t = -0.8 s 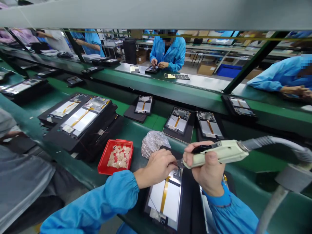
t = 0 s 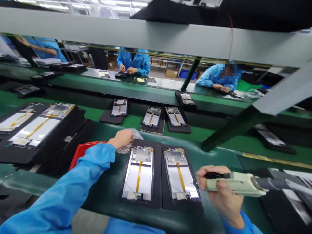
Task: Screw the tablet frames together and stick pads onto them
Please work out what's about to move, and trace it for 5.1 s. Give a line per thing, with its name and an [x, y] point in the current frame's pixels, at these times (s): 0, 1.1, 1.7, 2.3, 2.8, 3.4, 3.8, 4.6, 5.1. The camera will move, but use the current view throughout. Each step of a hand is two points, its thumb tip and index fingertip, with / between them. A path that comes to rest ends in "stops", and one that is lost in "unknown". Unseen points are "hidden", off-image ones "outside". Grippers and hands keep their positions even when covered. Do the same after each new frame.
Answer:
cream electric screwdriver: [233, 185] [217, 206] [234, 209] [241, 211] [220, 205] [209, 206] [224, 209] [160, 203] [145, 199]
left hand: [130, 139]/[130, 140] [134, 138]/[134, 138] [182, 203]/[186, 208] [183, 207]/[185, 211] [174, 195]/[175, 196] [171, 189]/[169, 191] [169, 200]/[171, 203] [138, 201]/[140, 203] [121, 194]/[123, 195]
right hand: [219, 180]/[210, 169] [204, 209]/[198, 191] [220, 209]/[209, 191] [236, 216]/[215, 195] [209, 210]/[198, 191] [195, 211]/[189, 193] [212, 211]/[198, 191] [152, 213]/[144, 192] [136, 207]/[133, 189]

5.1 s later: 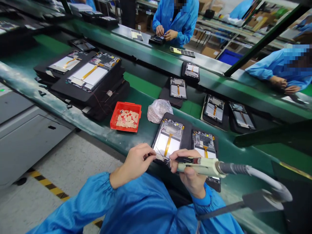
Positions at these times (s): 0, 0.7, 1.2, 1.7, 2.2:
cream electric screwdriver: [199, 167] [195, 168] [201, 166] [191, 164] [182, 167]
left hand: [155, 156]/[156, 157] [161, 164]/[163, 165] [162, 165]/[160, 167] [153, 155]/[152, 154] [145, 150]/[145, 151]
right hand: [188, 170]/[181, 155] [184, 171]/[177, 156] [196, 171]/[184, 155] [180, 166]/[174, 152] [167, 171]/[164, 156]

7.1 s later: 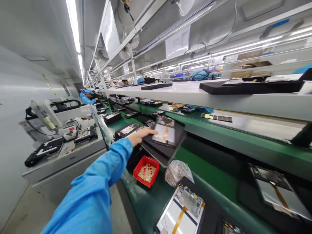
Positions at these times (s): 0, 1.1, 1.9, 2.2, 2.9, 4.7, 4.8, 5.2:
open tablet frame on black foam mat: [181, 215] [181, 215] [181, 215] [181, 215] [181, 215] [181, 215] [181, 215] [178, 223]
open tablet frame on black foam mat: [234, 229] [234, 229] [234, 229] [234, 229] [234, 229] [234, 229] [234, 229] outside
open tablet frame on black foam mat: [165, 131] outside stops
left hand: [161, 132]/[159, 133] [166, 204]/[170, 205] outside outside outside [143, 176]/[142, 178] [152, 208]/[152, 204] [160, 226]/[159, 215]

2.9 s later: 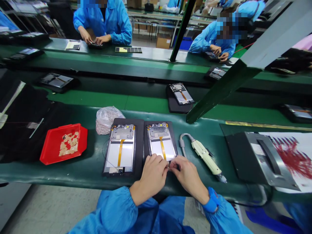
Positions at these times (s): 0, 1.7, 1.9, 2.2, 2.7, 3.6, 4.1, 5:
open tablet frame on black foam mat: [121, 149] [121, 149] [121, 149] [122, 149] [125, 148] [127, 145] stops
open tablet frame on black foam mat: [161, 145] [161, 145] [161, 145] [168, 141] [173, 91] stops
left hand: [166, 168]/[167, 169] [65, 147]/[67, 149] [94, 161]/[95, 157] [110, 163]/[108, 157] [114, 164]/[112, 153] [125, 169]/[128, 171] [127, 170]/[128, 172] [129, 170]/[130, 171]
right hand: [173, 168]/[172, 169] [174, 164]/[180, 157] [174, 160]/[180, 156] [173, 153]/[176, 149] [162, 117]/[164, 118] [132, 169]/[132, 172] [134, 168]/[133, 171] [146, 169]/[146, 171]

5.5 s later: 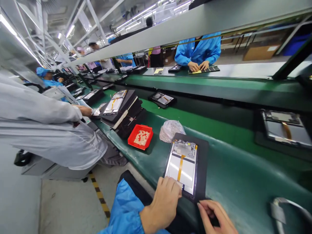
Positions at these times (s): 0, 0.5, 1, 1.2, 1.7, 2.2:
open tablet frame on black foam mat: [182, 165] [182, 165] [182, 165] [182, 165] [182, 167] [215, 155]
left hand: [177, 195]/[180, 198] [139, 135]/[141, 134] [141, 140]/[143, 137] [138, 140]/[143, 136] [167, 179]/[168, 169] [179, 173]/[180, 159]

